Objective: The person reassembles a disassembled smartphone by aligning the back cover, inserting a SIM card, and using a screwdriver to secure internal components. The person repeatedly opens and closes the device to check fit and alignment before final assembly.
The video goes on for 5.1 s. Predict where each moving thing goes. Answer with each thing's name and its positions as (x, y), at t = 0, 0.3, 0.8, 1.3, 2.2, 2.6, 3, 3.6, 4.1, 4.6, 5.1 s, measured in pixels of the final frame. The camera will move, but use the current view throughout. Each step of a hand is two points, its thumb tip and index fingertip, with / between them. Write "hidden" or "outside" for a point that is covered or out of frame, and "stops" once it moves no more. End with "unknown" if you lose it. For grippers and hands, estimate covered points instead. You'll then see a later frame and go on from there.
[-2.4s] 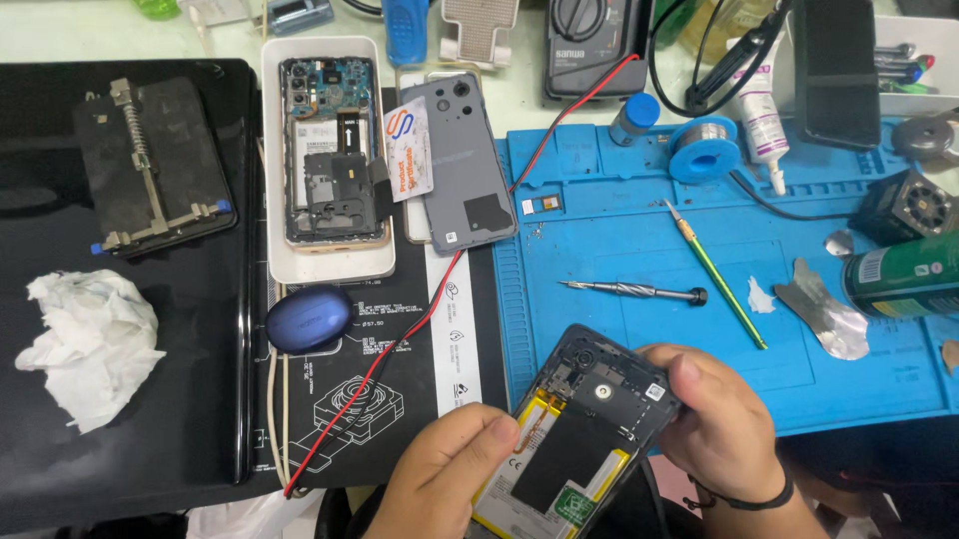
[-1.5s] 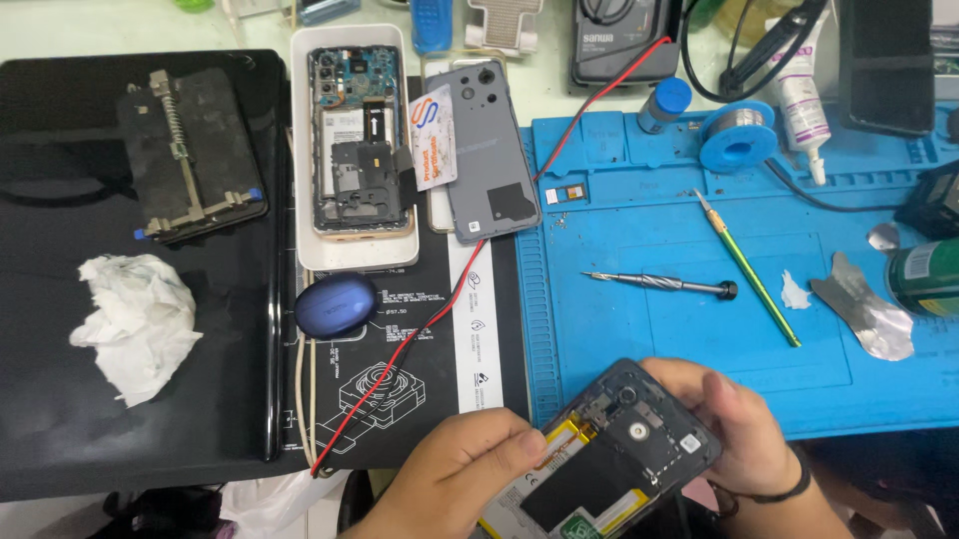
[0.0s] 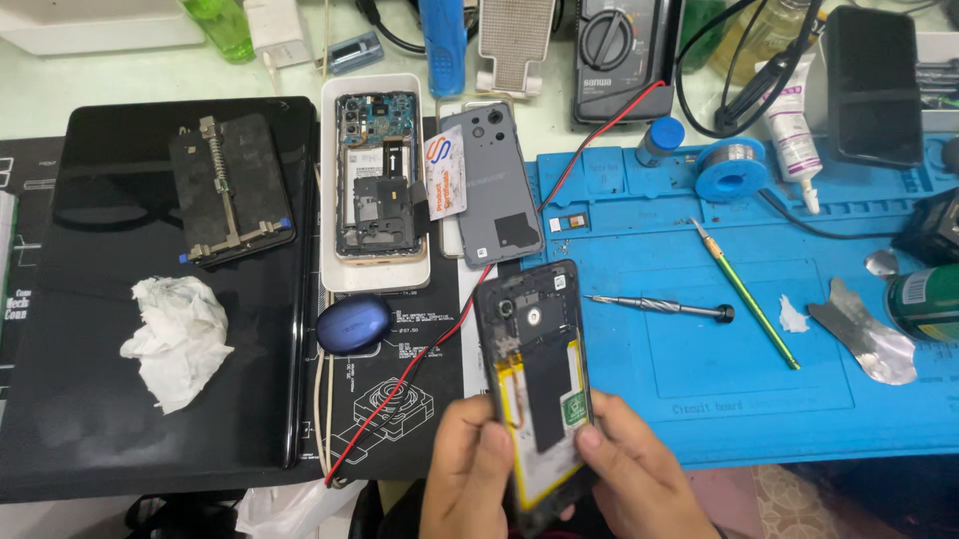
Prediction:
black smartphone with exposed yellow-edged battery: (536, 392) (550, 431) (528, 438) (517, 432) (507, 429) (509, 440) (503, 431) (495, 439) (479, 435) stops
left hand: (494, 423)/(518, 404) (510, 398)/(532, 354) (522, 402)/(521, 358) (506, 399)/(499, 359) (523, 406)/(494, 357) (527, 417)/(499, 362) (509, 409)/(491, 357) (505, 418)/(490, 368) (490, 411)/(470, 349) (492, 410)/(469, 350) (492, 416)/(471, 357)
right hand: (590, 435)/(557, 392) (560, 434)/(561, 493) (581, 448)/(604, 420) (547, 461)/(585, 432) (563, 467)/(577, 411) (560, 475)/(579, 426) (543, 492)/(584, 472) (529, 482)/(592, 493) (527, 477)/(543, 415) (528, 471)/(544, 421) (533, 481)/(551, 430)

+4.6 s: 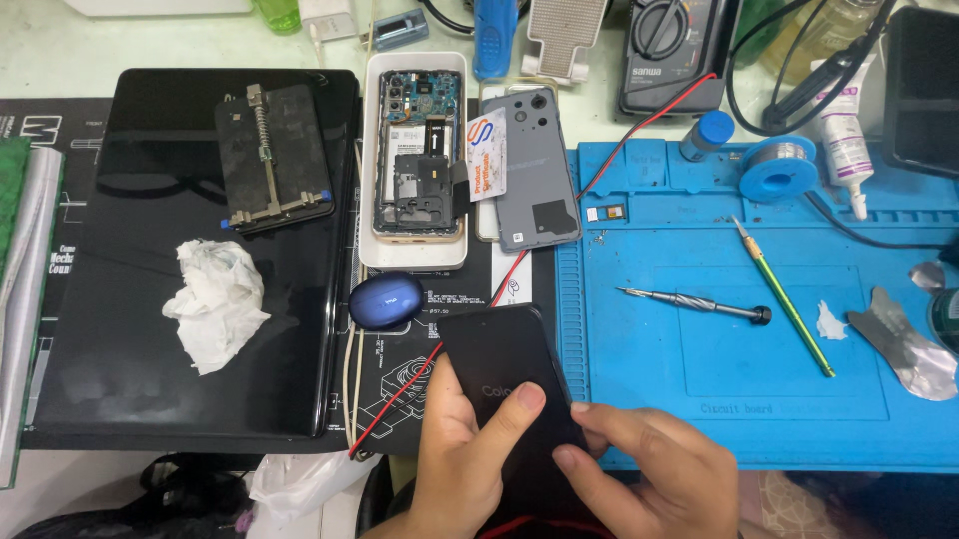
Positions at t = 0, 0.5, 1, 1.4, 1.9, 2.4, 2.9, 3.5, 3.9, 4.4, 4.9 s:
black smartphone with exposed yellow-edged battery: (515, 413) (517, 418) (531, 429) (526, 419) (494, 402) (490, 392) (511, 364) (568, 418) (523, 417) (503, 423) (497, 425)
left hand: (532, 390)/(508, 330) (531, 396)/(510, 337) (542, 415)/(528, 351) (532, 392)/(515, 335) (490, 371)/(474, 322) (558, 419)/(516, 328) (523, 385)/(491, 313) (590, 444)/(550, 347) (540, 435)/(503, 339) (489, 449)/(486, 340) (500, 485)/(509, 355)
right hand: (561, 455)/(582, 405) (565, 465)/(588, 415) (601, 439)/(590, 414) (597, 445)/(588, 411) (544, 481)/(604, 485) (528, 497)/(544, 474) (621, 437)/(593, 438) (643, 382)/(605, 392) (667, 360)/(638, 386) (625, 217)/(612, 206) (620, 213)/(627, 202)

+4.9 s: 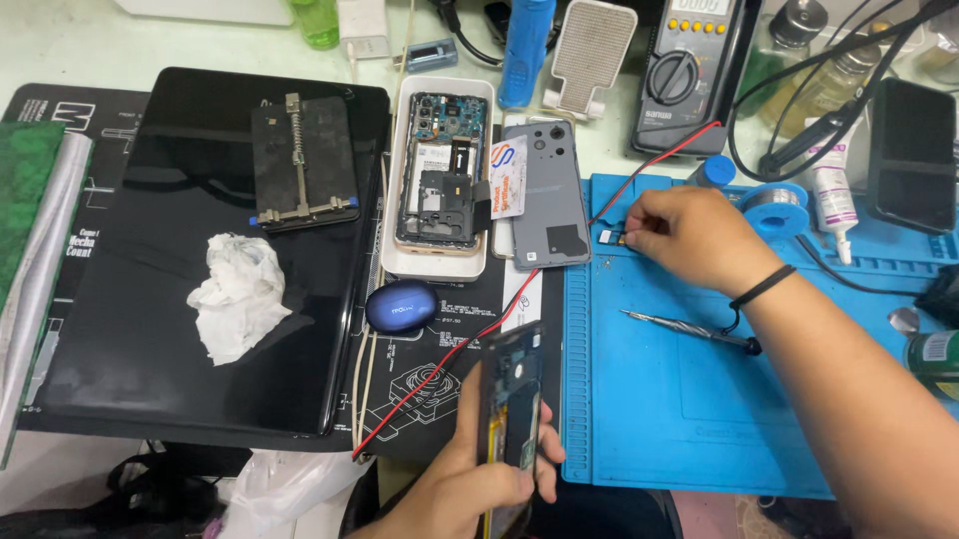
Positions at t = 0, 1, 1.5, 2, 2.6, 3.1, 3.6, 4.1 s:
black smartphone with exposed yellow-edged battery: (511, 431) (595, 481) (603, 507) (608, 516) (592, 470) (594, 472) (536, 376) (536, 377)
SIM card tray: (616, 238) (709, 438) (705, 479) (697, 497) hidden hidden hidden hidden
left hand: (515, 488)/(524, 366) (577, 519)/(671, 508) outside/(675, 538) outside (592, 503)/(662, 482) (599, 502)/(673, 488) (575, 389)/(527, 290) (507, 344)/(488, 294)
right hand: (631, 240)/(637, 231) (735, 430)/(719, 431) (731, 473)/(717, 468) (715, 497)/(705, 492) (674, 491)/(660, 449) (684, 492)/(663, 449) (598, 467)/(596, 391) (583, 468)/(589, 414)

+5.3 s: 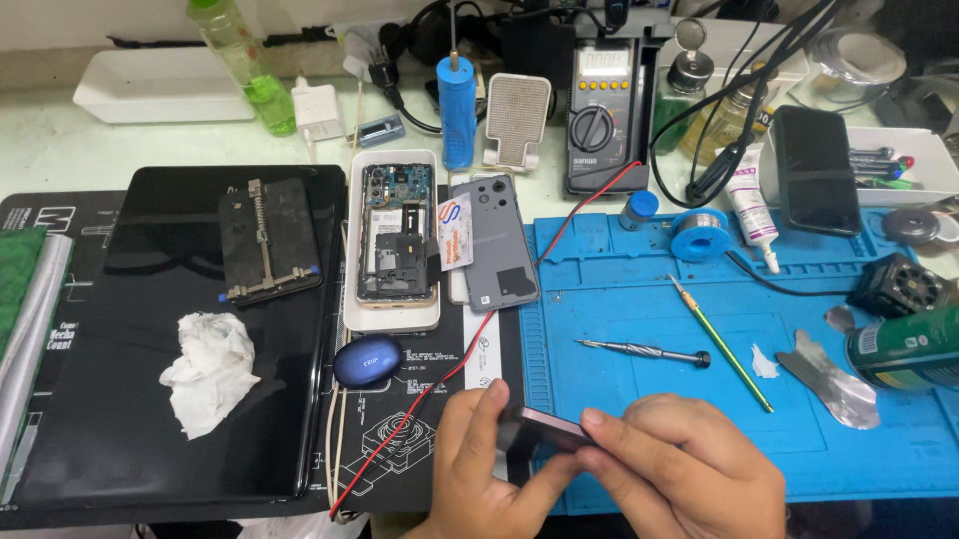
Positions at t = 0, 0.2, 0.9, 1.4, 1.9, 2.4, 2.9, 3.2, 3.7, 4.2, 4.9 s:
black smartphone with exposed yellow-edged battery: (566, 442) (567, 447) (582, 430) (575, 428) (585, 437) (560, 433) (550, 408) (551, 407) (616, 396) (642, 394) (516, 399)
left hand: (580, 464)/(498, 379) (586, 469)/(515, 389) (537, 453)/(529, 429) (529, 447)/(516, 415) (617, 538)/(647, 532) (520, 488)/(461, 398) (513, 462)/(456, 370) (515, 461)/(461, 369) (522, 470)/(460, 370) (525, 483)/(443, 364) (490, 460)/(429, 352)
right hand: (578, 458)/(594, 411) (586, 459)/(600, 415) (649, 449)/(659, 410) (628, 443)/(636, 413) (611, 485)/(606, 406) (592, 423)/(556, 399) (576, 395)/(560, 361) (576, 461)/(558, 361) (655, 459)/(641, 366) (702, 421)/(643, 391) (552, 452)/(536, 355)

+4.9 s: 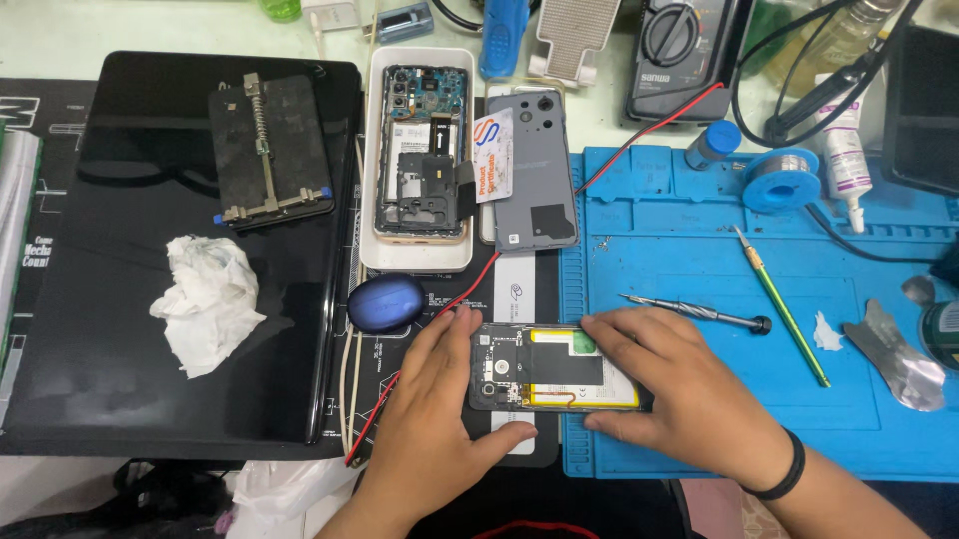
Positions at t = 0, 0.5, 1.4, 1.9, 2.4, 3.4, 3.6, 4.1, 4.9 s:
black smartphone with exposed yellow-edged battery: (560, 368) (559, 358) (546, 366) (547, 368) (561, 368) (552, 378) (546, 374) (549, 368) (531, 356)
blue electric rotary tool with long metal shaft: (502, 36) (502, 36) (502, 36) (502, 36) (502, 36) (679, 40) (756, 393) (679, 414) (653, 362)
left hand: (527, 432)/(465, 310) (517, 410)/(443, 296) (503, 400)/(442, 299) (503, 403)/(445, 302) (515, 417)/(460, 311) (510, 426)/(446, 315) (515, 426)/(448, 311) (516, 424)/(434, 301) (507, 412)/(427, 292)
right hand: (595, 427)/(588, 322) (705, 390)/(717, 381) outside outside unknown

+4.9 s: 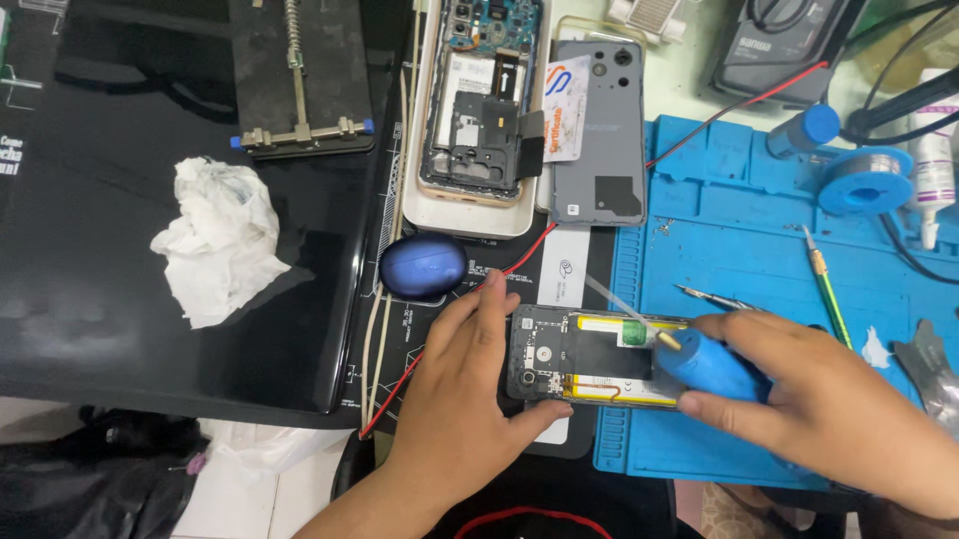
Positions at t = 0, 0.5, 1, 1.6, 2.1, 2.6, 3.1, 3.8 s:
blue electric rotary tool with long metal shaft: (716, 371) (764, 377) (710, 378) (682, 379) (681, 385) (672, 384) (658, 389) (670, 380)
left hand: (561, 413)/(489, 270) (563, 415)/(487, 274) (565, 414)/(479, 272) stops
right hand: (692, 413)/(689, 340) (748, 383)/(727, 326) (695, 409)/(702, 341) (675, 407)/(692, 347) (676, 413)/(692, 351) (665, 414)/(682, 355) (656, 421)/(668, 358) (663, 409)/(678, 356)

